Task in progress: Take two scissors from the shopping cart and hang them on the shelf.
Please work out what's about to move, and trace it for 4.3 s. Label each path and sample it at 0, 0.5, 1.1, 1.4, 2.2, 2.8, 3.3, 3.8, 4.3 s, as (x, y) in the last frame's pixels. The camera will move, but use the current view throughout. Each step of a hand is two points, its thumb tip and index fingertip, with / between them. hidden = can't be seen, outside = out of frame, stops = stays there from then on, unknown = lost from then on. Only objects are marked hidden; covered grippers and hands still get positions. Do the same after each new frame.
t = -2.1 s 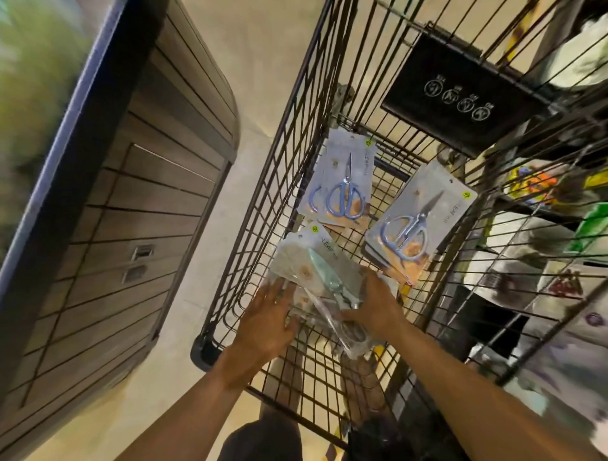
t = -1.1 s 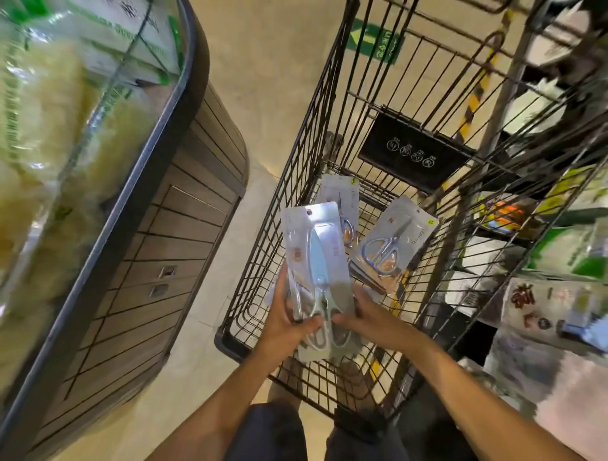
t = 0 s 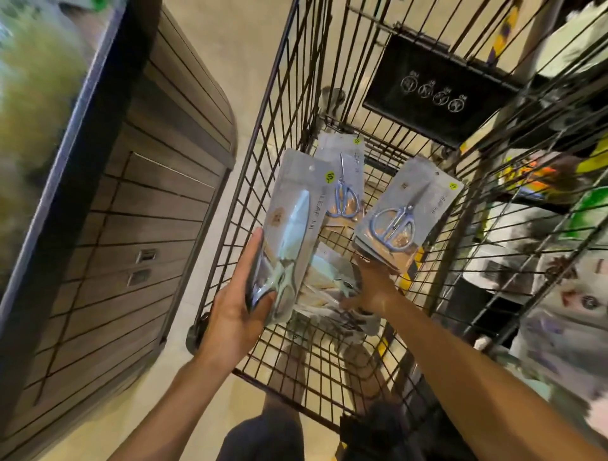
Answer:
packaged mint-green scissors: (291, 238) (279, 239) (270, 195) hidden hidden hidden hidden hidden hidden
packaged mint-green scissors: (331, 280) (331, 291) (460, 343) hidden hidden hidden hidden hidden hidden
left hand: (273, 297)/(257, 233) (266, 294)/(245, 231) (224, 308)/(150, 105) unknown
right hand: (335, 310)/(351, 268) (339, 317)/(352, 290) (441, 411)/(531, 303) unknown

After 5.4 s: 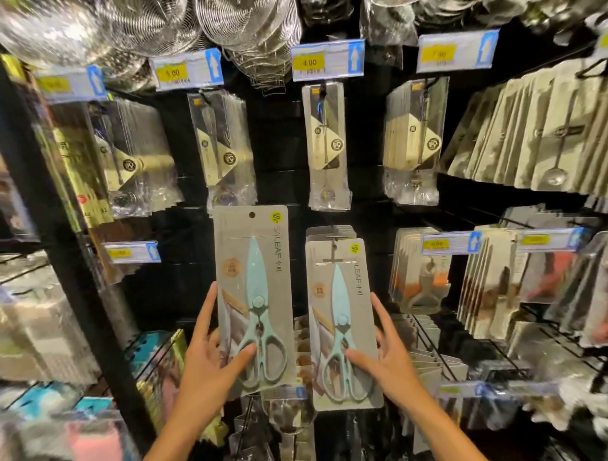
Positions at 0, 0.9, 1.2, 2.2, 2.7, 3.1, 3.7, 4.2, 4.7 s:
packaged mint-green scissors: (256, 298) (257, 281) (260, 281) (288, 294) (318, 326) (333, 318) (337, 310) (335, 290) (331, 275)
packaged mint-green scissors: (343, 323) (337, 291) (336, 285) (332, 236) (332, 236) (332, 236) (332, 236) hidden hidden
left hand: (258, 349)/(218, 286) (261, 329)/(220, 269) (262, 328)/(223, 267) (286, 340)/(247, 280) (318, 366)/(284, 291) (330, 354)/(300, 279) (332, 344)/(305, 273) (329, 321)/(308, 265) (241, 392)/(241, 343)
right hand: (342, 351)/(371, 295) (339, 314)/(360, 269) (337, 306)/(359, 264) (304, 343)/(329, 275) (329, 372)/(350, 305) (344, 360)/(365, 298) (348, 347)/(365, 287) (343, 329)/(355, 272) (301, 369)/(293, 337)

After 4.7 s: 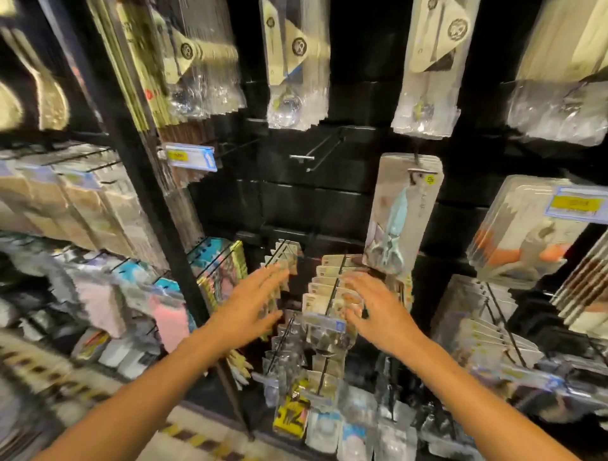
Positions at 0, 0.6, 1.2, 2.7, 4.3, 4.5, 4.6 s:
left hand: (281, 314)/(287, 269) outside outside outside outside outside outside
right hand: (344, 309)/(341, 275) (93, 447)/(87, 409) outside outside outside outside outside

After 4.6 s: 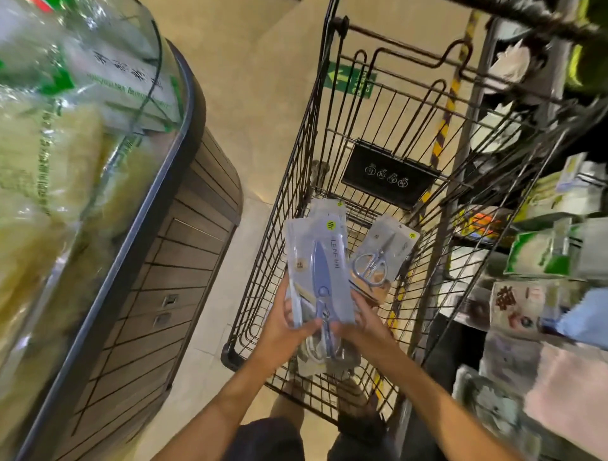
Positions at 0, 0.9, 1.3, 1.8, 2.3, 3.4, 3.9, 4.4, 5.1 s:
packaged slate-blue scissors: (321, 285) (292, 279) (291, 279) (288, 281) (304, 260) hidden hidden hidden hidden
packaged slate-blue scissors: hidden (324, 311) (324, 312) (328, 320) (392, 322) hidden hidden hidden hidden
left hand: (322, 327)/(295, 271) (281, 315)/(272, 268) (286, 312)/(270, 269) (289, 307)/(266, 264) (297, 301)/(268, 228) unknown
right hand: (331, 328)/(338, 291) (335, 324)/(338, 292) (335, 337)/(343, 302) (332, 343)/(335, 299) (381, 351)/(424, 300) unknown

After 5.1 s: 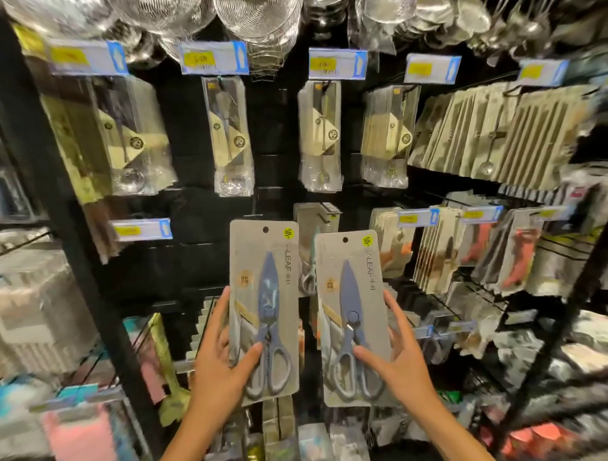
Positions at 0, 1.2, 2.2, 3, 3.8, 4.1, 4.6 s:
packaged slate-blue scissors: (266, 310) (276, 259) (285, 262) (333, 282) (334, 279) (331, 272) (326, 255)
packaged slate-blue scissors: (352, 317) (331, 272) (323, 211) (323, 211) (323, 211) (323, 211) hidden
left hand: (265, 345)/(231, 290) (275, 286)/(247, 244) (283, 289)/(252, 248) (333, 304)/(305, 250) (333, 299)/(305, 249) (326, 296)/(303, 249) (323, 297)/(301, 253)
right hand: (355, 348)/(385, 293) (332, 296)/(350, 256) (299, 291)/(319, 243) (343, 311)/(358, 266) (344, 307)/(358, 261) (338, 300)/(352, 254) (337, 295)/(349, 256)

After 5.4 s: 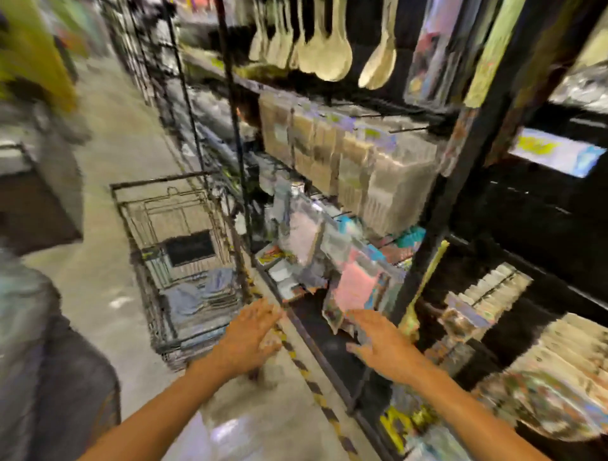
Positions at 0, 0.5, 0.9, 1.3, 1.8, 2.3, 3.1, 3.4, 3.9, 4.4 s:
packaged light-blue scissors: (201, 333) (201, 333) (201, 333) (201, 333) (201, 333) (201, 333) (201, 289) (187, 271) (178, 281) (179, 298)
left hand: (283, 340)/(277, 314) (143, 344)/(142, 321) (167, 295)/(163, 292) (185, 290)/(175, 290) (187, 312)/(183, 315) (195, 329)/(186, 323) (188, 299)/(176, 295) (191, 281)/(170, 277) (181, 290)/(158, 276) (181, 305)/(163, 293)
right hand: (343, 342)/(341, 309) (230, 326)/(225, 306) (226, 291)/(219, 277) (224, 282)/(219, 275) (220, 292)/(215, 286) (230, 325)/(223, 315) (215, 292)/(210, 285) (196, 273)/(198, 269) (196, 279)/(199, 281) (228, 326)/(224, 317)

